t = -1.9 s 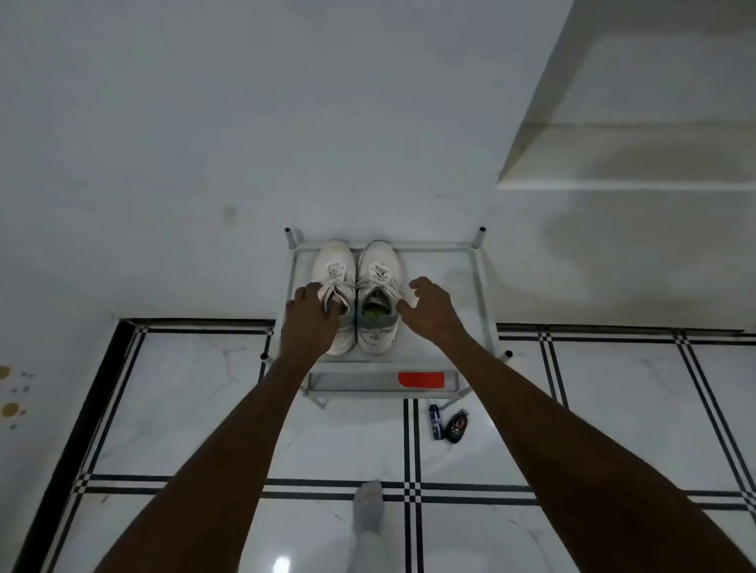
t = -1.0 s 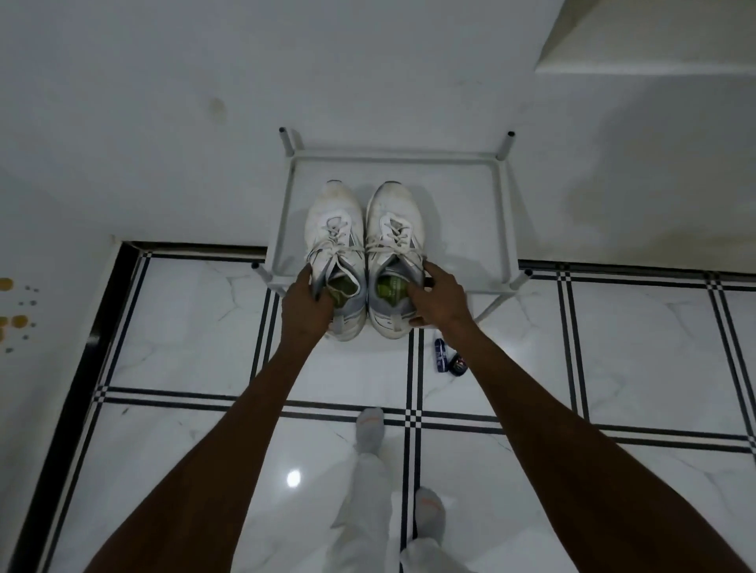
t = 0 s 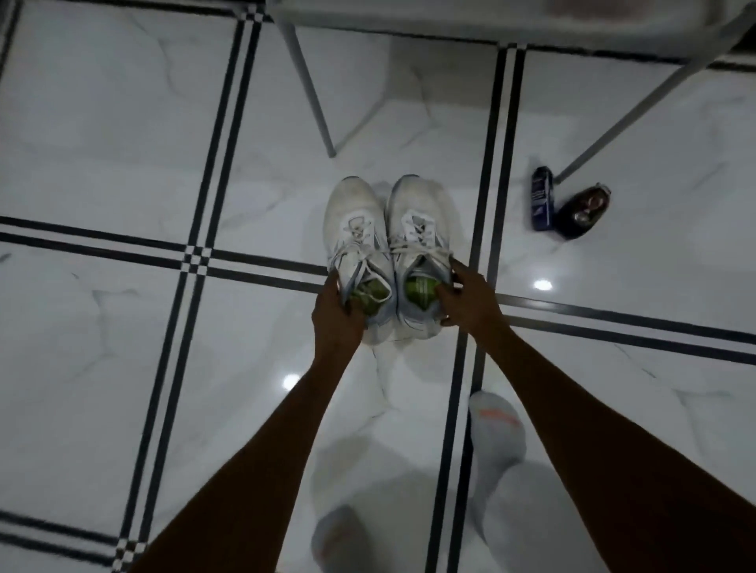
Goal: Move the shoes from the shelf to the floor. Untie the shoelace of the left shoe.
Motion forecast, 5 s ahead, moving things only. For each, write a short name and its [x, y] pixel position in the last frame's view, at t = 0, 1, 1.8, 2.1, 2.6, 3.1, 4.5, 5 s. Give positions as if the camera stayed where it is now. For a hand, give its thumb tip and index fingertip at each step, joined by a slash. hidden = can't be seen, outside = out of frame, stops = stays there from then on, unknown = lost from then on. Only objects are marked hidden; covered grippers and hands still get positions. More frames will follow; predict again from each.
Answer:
white sneaker with green insole: [359, 256] [374, 255] [374, 259] [375, 264] [374, 272] [366, 274] stops
white sneaker with green insole: [419, 254] [430, 233] stops
white shoelace: [357, 247] [375, 236] [355, 250] [363, 250] [361, 255] stops
left hand: [360, 299]/[336, 270] [375, 234]/[370, 241] [330, 247]/[293, 243] [371, 266]/[356, 267] [370, 266]/[361, 264] [360, 271]/[349, 270] [237, 270]/[257, 264] [344, 269]/[324, 253]
right hand: [435, 286]/[444, 258] [382, 248]/[383, 245] [371, 259]/[375, 242] [377, 244]/[377, 246] [356, 243]/[364, 248] [365, 272]/[387, 242] [441, 183]/[444, 193] [374, 267]/[383, 250]

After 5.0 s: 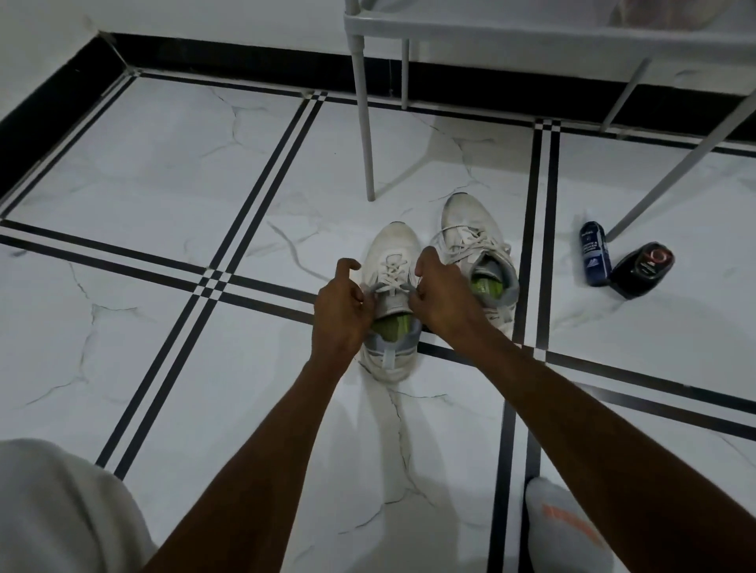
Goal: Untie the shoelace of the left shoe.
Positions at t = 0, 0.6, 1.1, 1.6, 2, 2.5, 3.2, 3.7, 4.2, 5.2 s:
left hand: [375, 292]/[355, 270] [394, 288]/[391, 286] [378, 283]/[371, 258] [344, 249]/[326, 229] [319, 247]/[305, 240] [377, 294]/[366, 298] [377, 298]/[377, 299] [377, 298]/[375, 300] [376, 297]/[372, 298] [376, 295]/[367, 288]
right hand: [410, 293]/[423, 273] [407, 293]/[414, 293] [413, 285]/[417, 287] [413, 286]/[421, 290] [415, 285]/[424, 292] [417, 289]/[419, 272] [439, 263]/[431, 259] [396, 280]/[396, 282] [453, 245]/[456, 233] [393, 287]/[391, 290]

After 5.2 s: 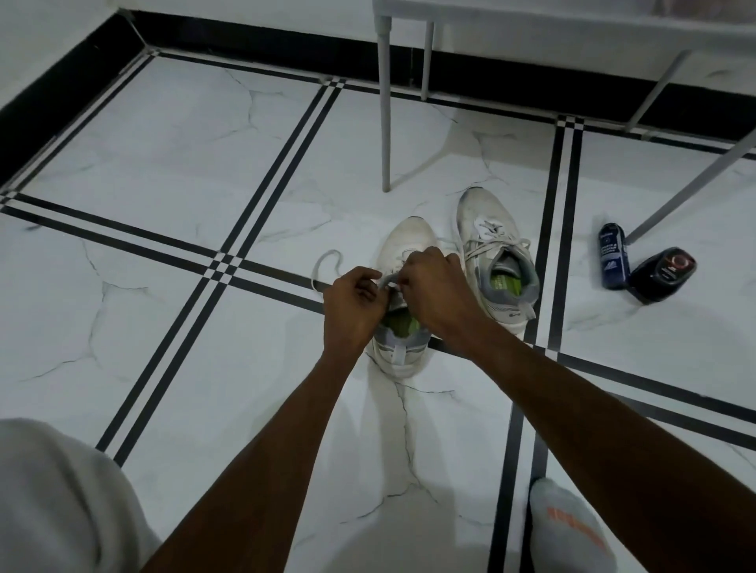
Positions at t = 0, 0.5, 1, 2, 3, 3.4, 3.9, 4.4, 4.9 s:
white shoelace: [393, 274] [397, 272] [409, 267] [410, 269] [416, 270] [399, 270] [403, 273] stops
left hand: [388, 286]/[380, 279] [391, 285]/[380, 284] [392, 287]/[382, 290] [405, 284]/[403, 285] [410, 285]/[415, 282] [359, 250]/[309, 223] [390, 285]/[387, 282] [376, 285]/[376, 283] [375, 285]/[374, 284]
right hand: [406, 279]/[404, 282] [397, 280]/[401, 281] [426, 244]/[448, 231] [426, 288]/[424, 292] [426, 279]/[426, 283] [435, 281]/[438, 284] [424, 282]/[409, 262] [418, 266]/[418, 264] [423, 242]/[432, 225]

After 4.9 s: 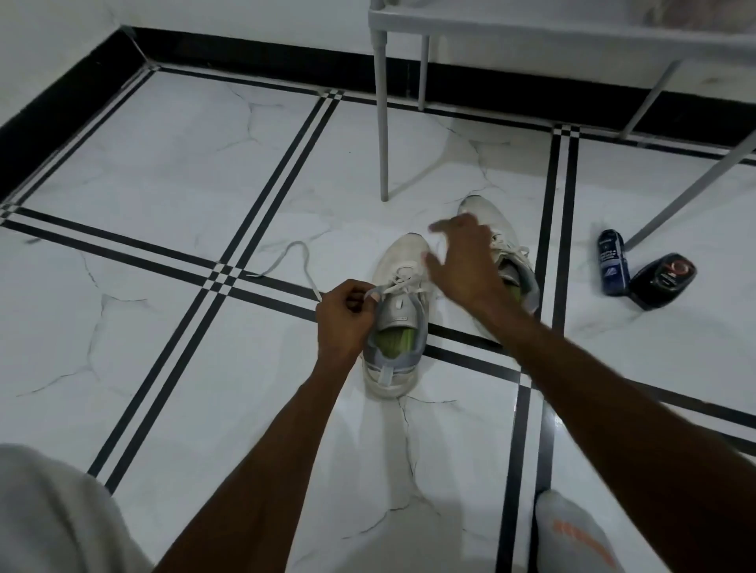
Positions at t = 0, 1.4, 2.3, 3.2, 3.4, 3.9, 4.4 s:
white shoelace: [403, 284] [412, 281] [409, 285] [397, 292] [401, 288] [387, 294] [386, 294]
left hand: [375, 294]/[373, 293] [395, 274]/[391, 284] [409, 304]/[412, 277] [364, 263]/[365, 266] [388, 271]/[353, 252] [386, 292]/[382, 297] [380, 291]/[376, 300]
right hand: [422, 250]/[430, 234] [429, 288]/[429, 290] [420, 295]/[425, 294] [428, 302]/[429, 300] [421, 301]/[428, 301] [402, 298]/[395, 296] [396, 295]/[395, 290]

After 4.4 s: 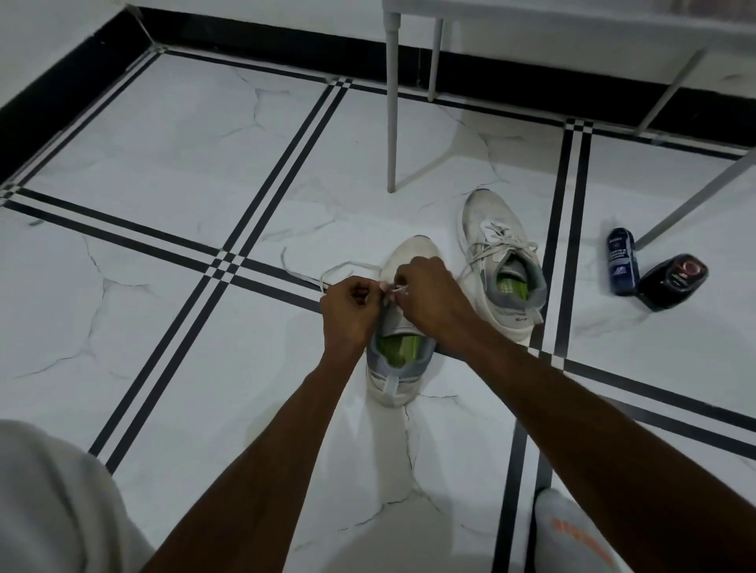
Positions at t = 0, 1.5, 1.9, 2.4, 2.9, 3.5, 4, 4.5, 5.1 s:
white shoelace: [390, 287] [401, 284] [332, 291] [336, 290] [339, 287] [338, 287] [356, 269] [384, 290] [386, 290]
left hand: [385, 283]/[380, 292] [367, 298]/[372, 279] [403, 288]/[405, 288] [411, 290]/[414, 294] [415, 296]/[417, 288] [412, 299]/[408, 286] [413, 287]/[372, 258] [390, 293]/[389, 289] [386, 295]/[383, 295]
right hand: [400, 288]/[400, 283] [431, 299]/[433, 297] [418, 293]/[428, 305] [425, 293]/[428, 301] [423, 292]/[428, 303] [415, 292]/[426, 305] [419, 293]/[434, 307] [410, 290]/[406, 285] [403, 290]/[403, 287]

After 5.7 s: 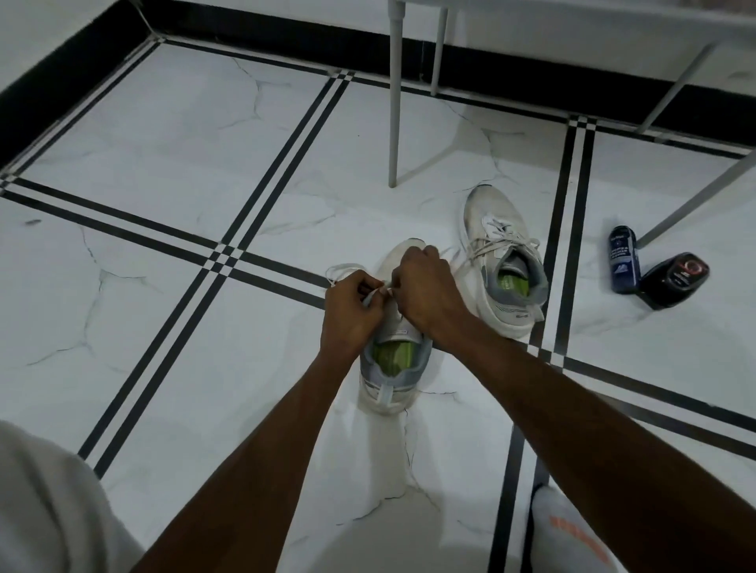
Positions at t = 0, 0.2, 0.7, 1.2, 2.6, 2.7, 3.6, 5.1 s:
white sneaker with green insole: [398, 327] [397, 326] [399, 325] [401, 324] [403, 324] [405, 327] [402, 330] [388, 339]
white shoelace: [382, 288] [417, 280] [400, 282] [384, 278] [412, 281] [407, 283] [365, 275] [379, 282]
left hand: [383, 290]/[380, 291] [374, 293]/[374, 293] [389, 301]/[400, 283] [347, 250]/[339, 253] [411, 277]/[396, 254] [409, 288]/[404, 282] [385, 294]/[388, 291] [376, 294]/[377, 307]
right hand: [393, 285]/[396, 284] [497, 220]/[498, 217] [411, 293]/[423, 299] [430, 293]/[435, 308] [423, 286]/[430, 299] [423, 286]/[430, 302] [398, 292]/[386, 288] [395, 289]/[396, 291]

